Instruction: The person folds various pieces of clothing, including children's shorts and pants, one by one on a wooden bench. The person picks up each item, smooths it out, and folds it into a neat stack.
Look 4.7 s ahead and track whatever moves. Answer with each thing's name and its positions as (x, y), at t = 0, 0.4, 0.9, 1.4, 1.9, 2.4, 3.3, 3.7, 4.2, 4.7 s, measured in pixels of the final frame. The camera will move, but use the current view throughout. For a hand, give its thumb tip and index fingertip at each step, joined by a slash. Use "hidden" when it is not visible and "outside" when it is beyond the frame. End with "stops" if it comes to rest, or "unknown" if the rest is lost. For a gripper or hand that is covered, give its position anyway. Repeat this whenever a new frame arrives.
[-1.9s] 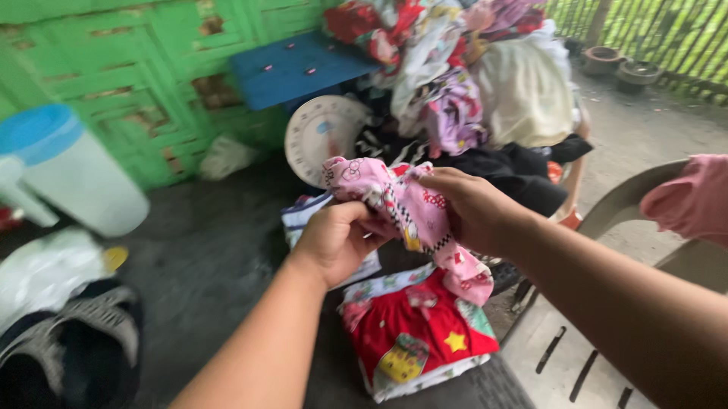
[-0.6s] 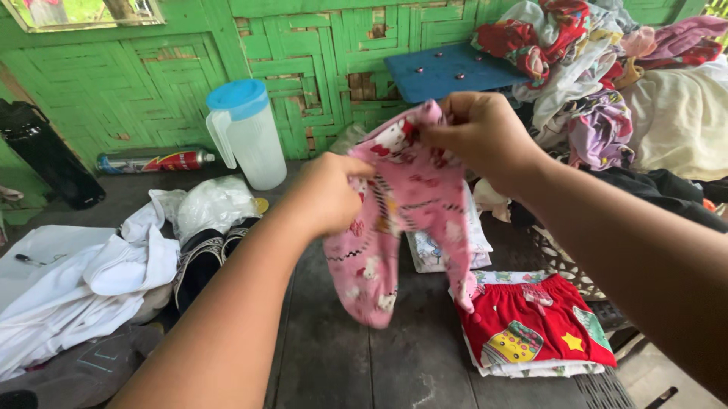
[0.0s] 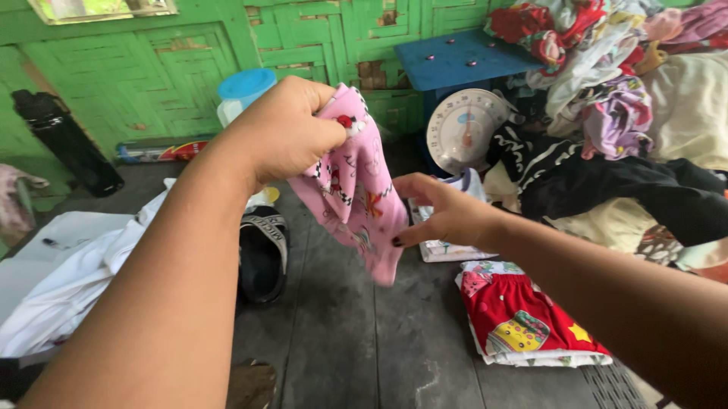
pink Hello Kitty pants: (355, 187) (334, 239) (325, 214) (320, 206) (335, 213) (332, 192) (358, 258) (388, 294) (380, 301) (347, 273)
left hand: (342, 137)/(358, 138) (269, 181)/(311, 167) (242, 173)/(266, 150) (318, 135)/(305, 150) (312, 134)/(326, 121) (296, 109)/(338, 101) (254, 263)/(264, 223) (315, 275)/(322, 272) (342, 294)/(325, 276) (358, 270)/(366, 276)
right hand: (401, 241)/(388, 189) (377, 273)/(360, 245) (425, 259)/(415, 257) (372, 242)/(363, 233) (382, 238)/(373, 217) (380, 248)/(372, 247) (484, 254)/(466, 250) (437, 243)/(434, 243) (423, 300)/(431, 296) (367, 292)/(359, 290)

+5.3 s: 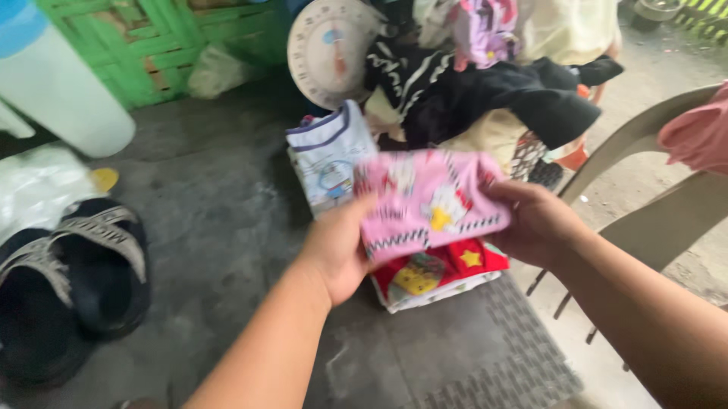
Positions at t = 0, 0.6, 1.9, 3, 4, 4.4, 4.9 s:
pink Hello Kitty pants: (430, 202) (448, 239) stops
purple Minnie Mouse shorts: (487, 28) (487, 28) (604, 49) hidden (294, 209) (234, 225) (245, 244)
plain pink pants: hidden hidden (509, 96) (491, 60) (496, 58) stops
black garment: (506, 97) (534, 84) (582, 112) (476, 131) stops
left hand: (376, 198)/(389, 195) (464, 91)/(462, 74) (501, 98)/(492, 98) (472, 13)/(489, 40) (191, 120)/(193, 95) (156, 154)/(136, 130) (152, 260)/(172, 238)
right hand: (488, 184)/(463, 182) (535, 116)/(529, 122) (640, 16)/(621, 21) unknown

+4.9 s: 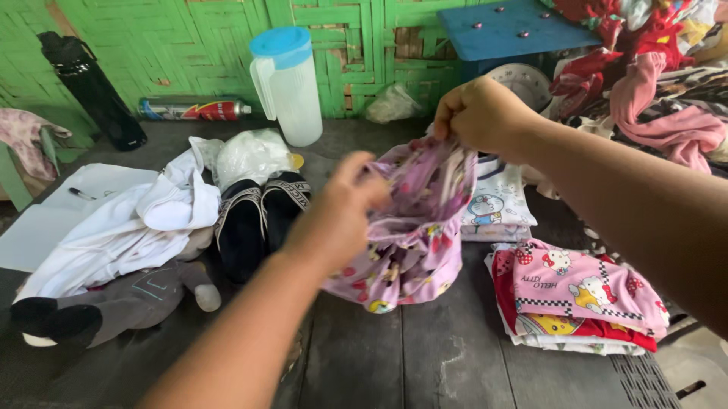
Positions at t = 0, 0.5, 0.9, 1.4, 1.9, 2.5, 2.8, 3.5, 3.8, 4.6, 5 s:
purple Minnie Mouse shorts: (404, 227) (396, 158) (377, 132) (394, 206) (418, 282) (396, 291) (402, 291) (571, 283) (596, 289) (585, 288) (585, 288)
plain pink pants: (665, 119) (665, 119) (665, 119) (665, 119) (665, 119) (665, 119) (665, 119) (665, 119) (665, 119) outside outside
left hand: (356, 212)/(378, 201) (280, 93)/(275, 89) (305, 30)/(262, 37) (287, 64)/(274, 30) (341, 377)/(345, 320) (344, 298)/(320, 288) (363, 288)/(363, 296) (512, 265)/(487, 266) (560, 267)/(550, 231) (672, 144)/(651, 130) outside/(710, 97)
right hand: (453, 132)/(438, 134) (483, 71)/(482, 63) (481, 17)/(490, 13) (505, 5)/outside (546, 300)/(526, 281) (442, 278)/(461, 263) (440, 274)/(441, 277) (647, 279)/(637, 281) (666, 293)/(664, 296) outside outside

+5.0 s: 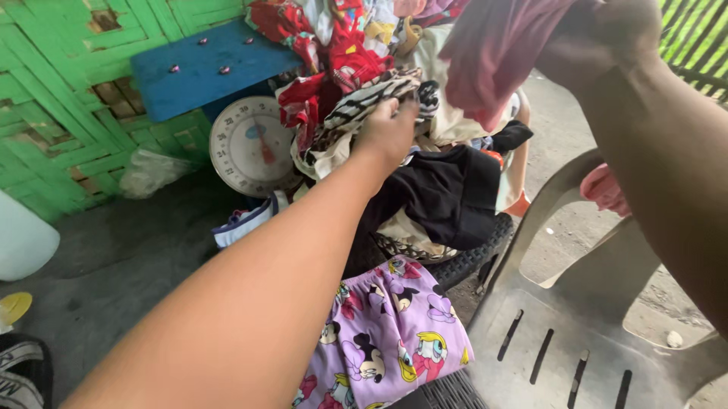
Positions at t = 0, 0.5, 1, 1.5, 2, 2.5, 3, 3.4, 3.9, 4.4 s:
plain pink pants: (495, 51) (297, 176) outside outside outside outside outside outside outside outside
animal print shorts: (375, 97) (369, 102) (364, 106) stops
left hand: (421, 102)/(405, 96) (188, 152)/(186, 130) outside outside outside outside outside outside outside outside
right hand: outside (316, 56)/(269, 91) outside (9, 312)/outside (20, 244)/(4, 220) (176, 297)/(174, 350) (92, 381)/(85, 358) (65, 393)/(41, 384) (189, 378)/(171, 368) (296, 299)/(296, 294)

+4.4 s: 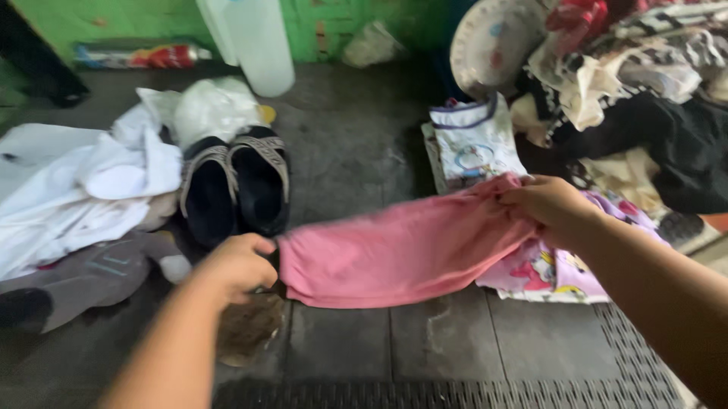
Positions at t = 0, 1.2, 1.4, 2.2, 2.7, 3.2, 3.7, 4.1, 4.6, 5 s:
plain pink pants: (404, 250) (355, 260) (350, 246) (588, 224) (595, 236) stops
animal print shorts: (665, 28) (665, 28) (665, 28) (665, 28) (665, 28) (696, 26) outside outside outside (485, 26)
left hand: (275, 260)/(276, 231) (364, 237)/(354, 240) (358, 226)/(362, 236) (525, 198)/(511, 195) (621, 212)/(591, 192) (704, 23)/(690, 27) (718, 33)/(687, 40) (702, 26)/(663, 48) outside outside
right hand: (503, 192)/(500, 189) (385, 249)/(387, 250) (378, 245)/(368, 250) (685, 207)/(659, 204) outside/(717, 182) outside outside outside outside outside

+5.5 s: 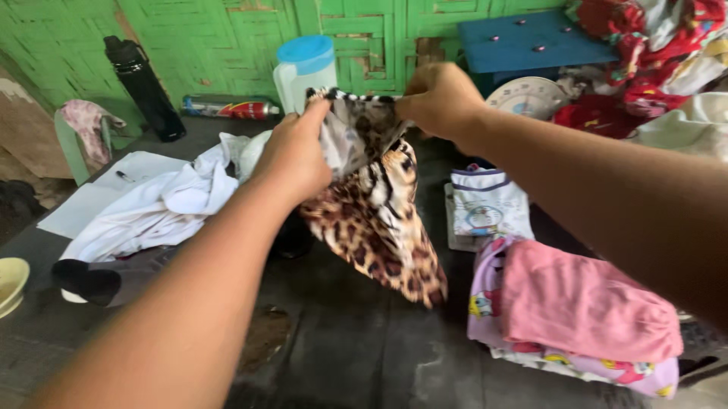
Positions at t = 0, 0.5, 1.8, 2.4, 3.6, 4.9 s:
animal print shorts: (373, 204) (336, 192) (358, 186) (390, 296) (592, 296) (601, 306)
cream white garment: (688, 127) (688, 127) (688, 127) (688, 127) (688, 127) (714, 129)
left hand: (320, 163)/(330, 111) (263, 120)/(244, 120) (285, 205)/(295, 173) (335, 261)/(325, 253) (539, 280)/(530, 257) (597, 134)/(577, 114)
right hand: (404, 107)/(407, 103) (403, 121)/(415, 112) (486, 196)/(456, 175) (455, 258)/(458, 242) (687, 321)/(696, 316) outside/(714, 97)

